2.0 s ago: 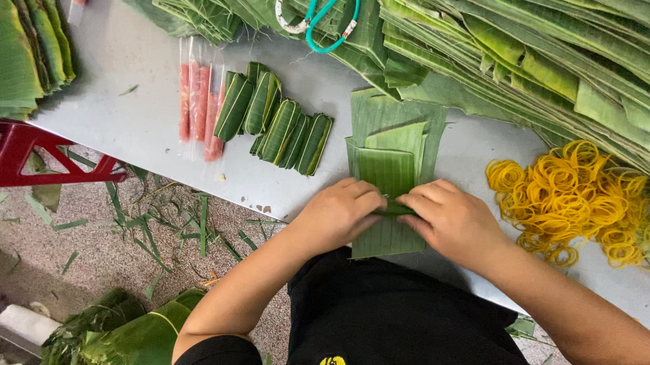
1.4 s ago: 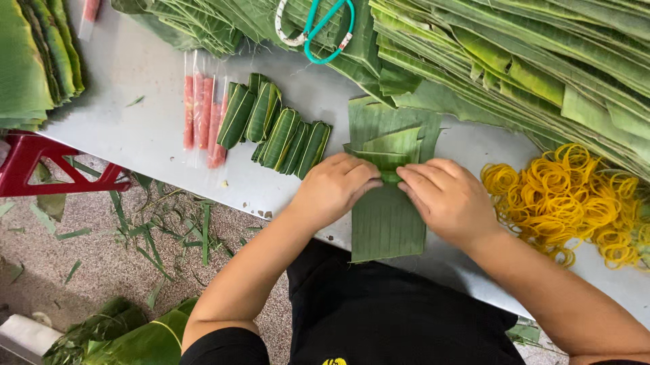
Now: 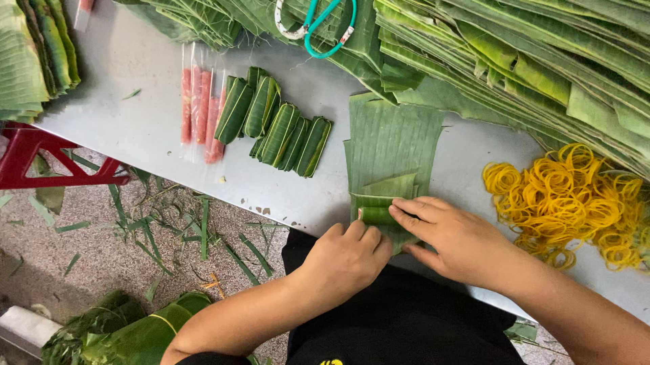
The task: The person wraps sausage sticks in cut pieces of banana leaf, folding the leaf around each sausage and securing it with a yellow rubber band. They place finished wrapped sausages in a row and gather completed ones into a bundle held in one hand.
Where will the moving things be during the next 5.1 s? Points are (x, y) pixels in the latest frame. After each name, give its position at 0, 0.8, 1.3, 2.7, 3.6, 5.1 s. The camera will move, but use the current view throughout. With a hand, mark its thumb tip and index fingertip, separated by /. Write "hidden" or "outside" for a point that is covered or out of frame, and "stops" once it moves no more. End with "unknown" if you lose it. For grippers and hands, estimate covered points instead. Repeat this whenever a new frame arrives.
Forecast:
banana leaf sausage roll: (380, 210) (375, 210) (385, 202) (389, 169) (389, 208) (400, 240)
left hand: (374, 256)/(376, 241) (368, 247)/(375, 231) (376, 200)/(375, 189) (375, 186)/(378, 164) (398, 216)/(399, 187) (399, 256)/(411, 197)
right hand: (409, 253)/(390, 210) (408, 239)/(390, 208) (401, 227)/(396, 200) (397, 185)/(396, 154) (410, 203)/(404, 169) (396, 271)/(392, 231)

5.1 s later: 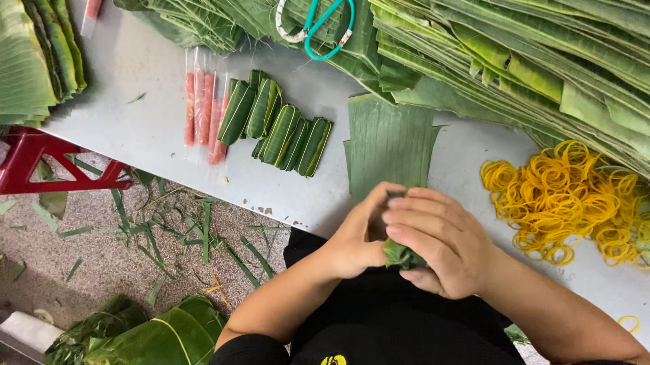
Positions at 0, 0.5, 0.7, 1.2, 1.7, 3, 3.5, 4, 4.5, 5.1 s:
banana leaf sausage roll: (400, 238) (408, 242) (409, 235) (413, 231) (423, 242) (403, 221) (362, 196) (384, 240) (396, 234) (299, 156)
yellow rubber band: hidden hidden hidden hidden hidden (421, 226) (371, 221) (399, 206) (409, 241) hidden
left hand: (400, 254)/(410, 196) (382, 251)/(435, 240) (402, 253)/(422, 213) (400, 258)/(418, 209) (413, 265)/(411, 208) (401, 253)/(389, 175) (356, 206)/(371, 167) (406, 258)/(365, 211) (399, 276)/(401, 188) (309, 197)/(311, 142)
right hand: (397, 269)/(392, 229) (387, 260)/(388, 244) (394, 269)/(391, 237) (428, 231)/(411, 219) (419, 219)/(399, 208) (428, 226)/(424, 227) (388, 254)/(387, 233) (402, 231)/(382, 195) (415, 234)/(400, 203) (495, 57)/(503, 40)

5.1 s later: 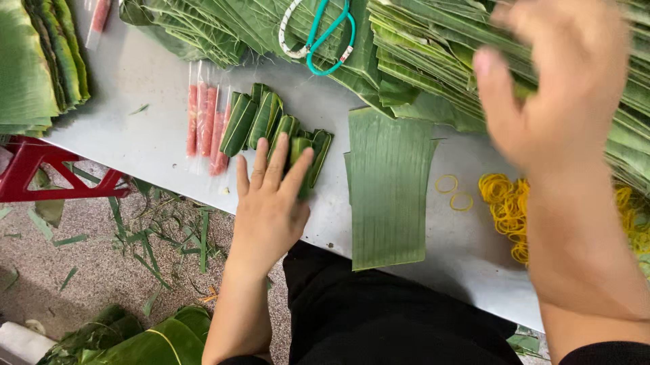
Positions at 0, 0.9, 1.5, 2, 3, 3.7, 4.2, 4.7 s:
large banana leaf: hidden (483, 87) (495, 99) (469, 100) (470, 101) (589, 49) (557, 55) (557, 55)
bunch of banana leaf strips: hidden hidden (327, 131) (319, 120) (301, 96) (127, 146) (425, 223) (414, 184)
left hand: (309, 207)/(312, 154) (347, 96)/(372, 92) (303, 129)/(346, 108) (370, 134)/(397, 113) (367, 122)/(401, 118) (104, 146)/(85, 111) (400, 282)/(439, 259) (397, 238)/(427, 225)
right hand: (491, 74)/(498, 58) (439, 217)/(445, 210) (470, 169)/(461, 165) (437, 189)/(429, 187) (475, 168)/(473, 159) outside/(625, 121) (465, 184)/(435, 142) (446, 188)/(417, 154)

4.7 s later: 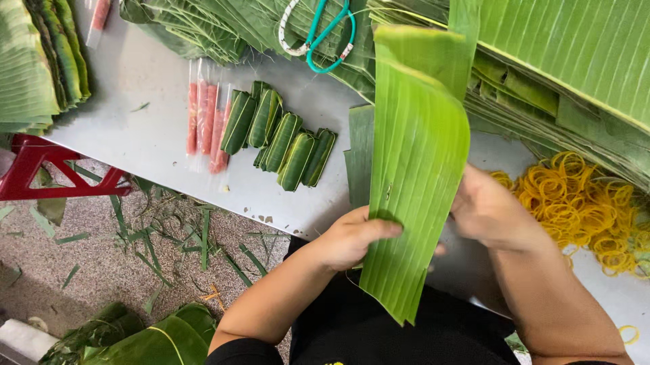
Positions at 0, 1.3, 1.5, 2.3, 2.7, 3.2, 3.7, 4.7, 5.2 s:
bunch of banana leaf strips: (414, 182) (391, 208) (382, 232) (386, 186) (388, 184) (387, 182) stops
pink sausage stick in plastic: (192, 118) (192, 118) (192, 118) (195, 105) (186, 106) (191, 147) (341, 190) (172, 171) (402, 194)
pink sausage stick in plastic: (202, 115) (202, 115) (202, 115) (202, 115) (202, 115) (216, 178) (206, 143) stops
clear plastic wrapper sheet: hidden hidden hidden hidden hidden hidden (354, 232) (386, 210) (401, 212)
left hand: (398, 237)/(427, 223) (353, 238)/(331, 244) (331, 272)/(309, 272) (194, 105)/(187, 104) (195, 109)/(183, 103) (207, 149)/(217, 144) (352, 194)/(355, 188) (167, 165)/(171, 132) (399, 220)/(402, 185)
right hand: (447, 187)/(418, 152) (427, 194)/(417, 190) (431, 184)/(422, 177) (395, 238)/(372, 216) (378, 249)/(370, 217) (378, 233)/(371, 208) (392, 220)/(386, 216) (412, 202)/(436, 148) (432, 206)/(416, 181)

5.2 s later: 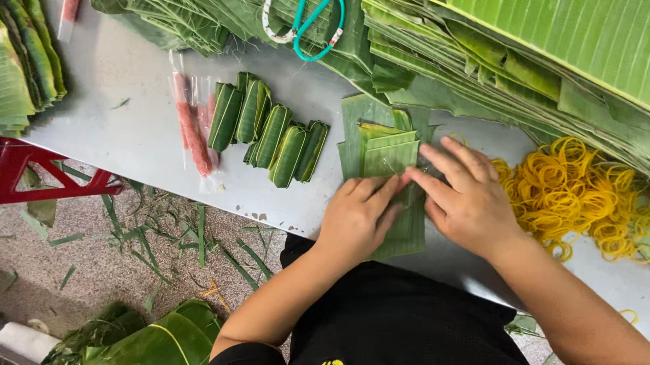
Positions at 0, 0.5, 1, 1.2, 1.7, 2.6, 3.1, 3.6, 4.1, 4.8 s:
bunch of banana leaf strips: (388, 167) (388, 167) (388, 167) (388, 167) (388, 167) (388, 167) (381, 172) (380, 175) (375, 164) (378, 199)
pink sausage stick in plastic: (398, 185) (390, 195) (389, 195) (385, 196) (369, 176) (382, 205) (390, 203) hidden hidden hidden
clear plastic wrapper sheet: (398, 203) (394, 211) (392, 210) (388, 204) (362, 178) (382, 206) hidden hidden hidden hidden
left hand: (396, 211)/(399, 175) (386, 214)/(385, 187) (385, 208)/(379, 193) (381, 210)/(377, 197) (388, 238)/(390, 213) (360, 207)/(350, 213) (382, 219)/(387, 198) (375, 213)/(369, 199) (367, 184)/(366, 169) (371, 254)/(371, 242)
right hand: (429, 195)/(412, 171) (412, 205)/(400, 186) (406, 204)/(391, 192) (403, 202)/(392, 187) (388, 182)/(382, 164) (406, 210)/(422, 215) (402, 220)/(397, 200) (399, 214)/(395, 196) (400, 190)/(384, 174) (398, 266)/(392, 209)

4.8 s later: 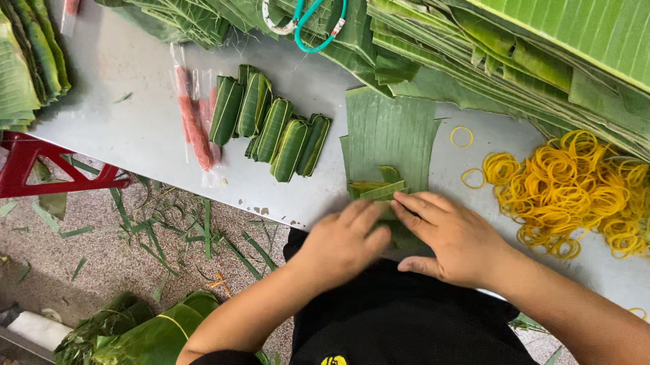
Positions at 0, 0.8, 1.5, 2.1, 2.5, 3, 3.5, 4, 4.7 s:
bunch of banana leaf strips: (380, 195) (390, 191) (387, 173) (382, 154) (388, 193) (373, 204) (390, 230) (404, 261) (403, 242)
rectangular banana leaf piece: (390, 157) (389, 153) (391, 142) (388, 149) (388, 197) (374, 209) (391, 240) (406, 274) (402, 251)
left hand: (374, 249)/(374, 237) (384, 206)/(381, 188) (382, 179)/(376, 160) (375, 172)/(372, 135) (391, 204)/(386, 171) (381, 214)/(376, 174) (387, 271)/(380, 182) (376, 256)/(417, 205) (396, 275)/(393, 196)
right hand: (402, 262)/(396, 204) (399, 210)/(397, 187) (405, 186)/(395, 164) (399, 168)/(395, 139) (407, 190)/(400, 146) (393, 248)/(375, 212) (397, 275)/(383, 215) (387, 259)/(382, 243) (413, 216)/(400, 188)

